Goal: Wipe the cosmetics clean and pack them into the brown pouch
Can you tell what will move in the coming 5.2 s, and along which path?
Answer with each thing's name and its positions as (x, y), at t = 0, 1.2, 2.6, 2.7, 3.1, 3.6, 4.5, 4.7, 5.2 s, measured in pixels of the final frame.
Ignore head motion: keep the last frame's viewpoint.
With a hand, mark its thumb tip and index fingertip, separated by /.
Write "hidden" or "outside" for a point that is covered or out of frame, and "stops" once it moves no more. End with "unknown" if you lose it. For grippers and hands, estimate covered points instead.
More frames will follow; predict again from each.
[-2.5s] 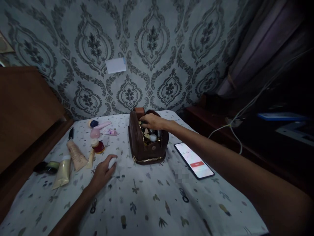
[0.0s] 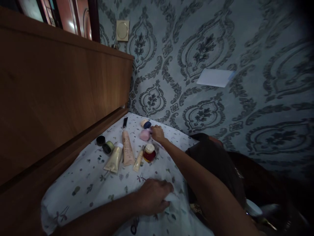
black cosmetic tube: (125, 122) (126, 120) (148, 177) (144, 177) (149, 181) (169, 184) (159, 188) (156, 186) (161, 196)
white wipe: (169, 196) hidden hidden hidden hidden hidden (158, 168) (150, 164) (162, 179)
right hand: (153, 133)/(150, 129) (124, 119)/(126, 120) (153, 210)/(152, 186) (149, 211)/(147, 185) (154, 214)/(154, 191) (162, 206)/(166, 213) (154, 215)/(163, 216) (158, 213)/(160, 213) (165, 214)/(157, 203)

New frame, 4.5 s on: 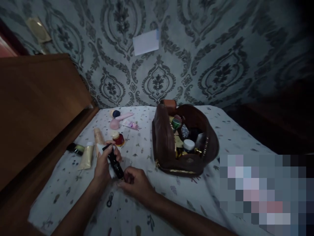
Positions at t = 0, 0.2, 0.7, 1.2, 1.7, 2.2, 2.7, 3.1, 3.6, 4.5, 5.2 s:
black cosmetic tube: (115, 163) (112, 163) (116, 170) (129, 162) (118, 178) (122, 174) (124, 176) (125, 182) (121, 179) (123, 180) (120, 189)
white wipe: (102, 149) (98, 149) (113, 155) (128, 162) (118, 156) (123, 159) (118, 161) (113, 162) (113, 161) (113, 161) (111, 169)
left hand: (115, 145)/(113, 145) (108, 142)/(109, 144) (110, 146)/(119, 145) (128, 160)/(133, 146) (121, 151)/(125, 145) (125, 153)/(130, 148) unknown
right hand: (118, 185)/(125, 183) (115, 182)/(121, 181) (113, 181)/(117, 176) (120, 169)/(124, 163) (114, 183)/(120, 182) (123, 169)/(124, 167) (126, 163)/(127, 166) (126, 190)/(128, 178) (135, 197)/(136, 193) (136, 195)/(134, 196) (136, 198)/(134, 199)

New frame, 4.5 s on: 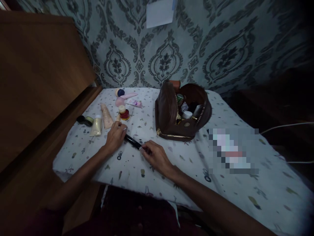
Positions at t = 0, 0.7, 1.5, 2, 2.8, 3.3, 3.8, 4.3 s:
black cosmetic tube: (132, 142) (130, 147) (127, 155) (129, 159) (141, 126) (191, 130) (222, 91) (187, 80)
white wipe: (123, 128) (121, 134) hidden hidden (139, 137) (162, 140) (163, 125) (152, 134)
left hand: (125, 129)/(128, 129) (124, 134)/(123, 135) (117, 146)/(117, 147) (128, 148)/(127, 150) (148, 135)/(147, 131) (171, 144)/(174, 136) (168, 127)/(169, 120) (156, 136)/(155, 134)
right hand: (143, 150)/(142, 151) (142, 153)/(142, 153) (138, 160)/(138, 159) (137, 162)/(137, 161) (144, 147)/(144, 150) (202, 121)/(187, 118) (253, 74)/(249, 79) (192, 73)/(192, 75)

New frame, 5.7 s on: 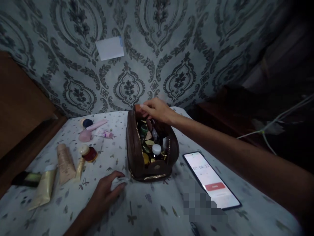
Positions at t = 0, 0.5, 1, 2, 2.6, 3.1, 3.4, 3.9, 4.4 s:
cream bottle with blue cap: (86, 123) (86, 123) (86, 123) (89, 123) (68, 150) (95, 188) (96, 184) (103, 182) (96, 188)
white wipe: (118, 182) (116, 183) (106, 180) hidden (59, 170) (82, 212) (81, 208) (88, 199) (88, 169)
left hand: (124, 182)/(125, 181) (123, 182)/(124, 181) (112, 182)/(115, 176) (85, 126)/(91, 119) (71, 156)/(72, 140) (89, 213)/(85, 185) (69, 220)/(77, 212) (94, 198)/(97, 191) (92, 165)/(94, 164)
right hand: (140, 107)/(140, 114) (143, 116)/(144, 126) (101, 193)/(100, 201) (94, 183)/(96, 190) (92, 189)/(92, 167) (100, 204)/(99, 176) (91, 206)/(94, 173) (96, 198)/(93, 177) (87, 205)/(92, 182)

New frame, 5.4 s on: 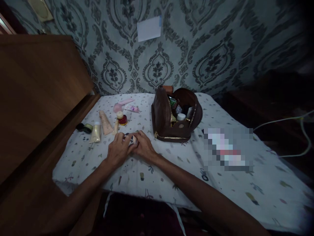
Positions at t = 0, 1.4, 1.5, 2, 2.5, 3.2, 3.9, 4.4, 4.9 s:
white wipe: (132, 140) (121, 138) (127, 141) (124, 142) (128, 144) (129, 140) (127, 139) (127, 141) (132, 140)
left hand: (133, 143)/(131, 136) (122, 129)/(124, 132) (127, 133)/(129, 134) (123, 134)/(124, 138) (126, 136)/(128, 137) (129, 134)/(130, 134) (127, 131)/(128, 132) (128, 133)/(129, 132) (131, 135)/(132, 131)
right hand: (130, 146)/(129, 138) (129, 145)/(132, 135) (130, 147)/(131, 135) (130, 147)/(130, 134) (131, 149)/(131, 137) (132, 147)/(130, 134) (133, 142)/(133, 134) (134, 141)/(134, 135) (134, 140)/(136, 131)

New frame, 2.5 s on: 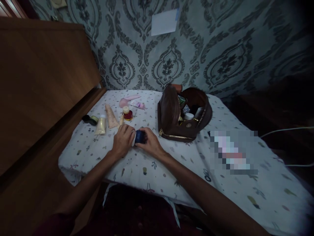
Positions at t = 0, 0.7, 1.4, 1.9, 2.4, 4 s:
cream bottle with blue cap: (138, 137) (138, 135) (139, 133) (140, 134) (142, 132) (170, 125)
left hand: (133, 130)/(134, 132) (136, 128)/(136, 128) (133, 126)/(134, 127) (134, 127)/(135, 127) (137, 130)/(138, 126) unknown
right hand: (136, 143)/(137, 132) (137, 141)/(136, 129) (139, 137)/(139, 129) (140, 135)/(140, 130) (140, 135)/(142, 127) (176, 131)/(174, 106)

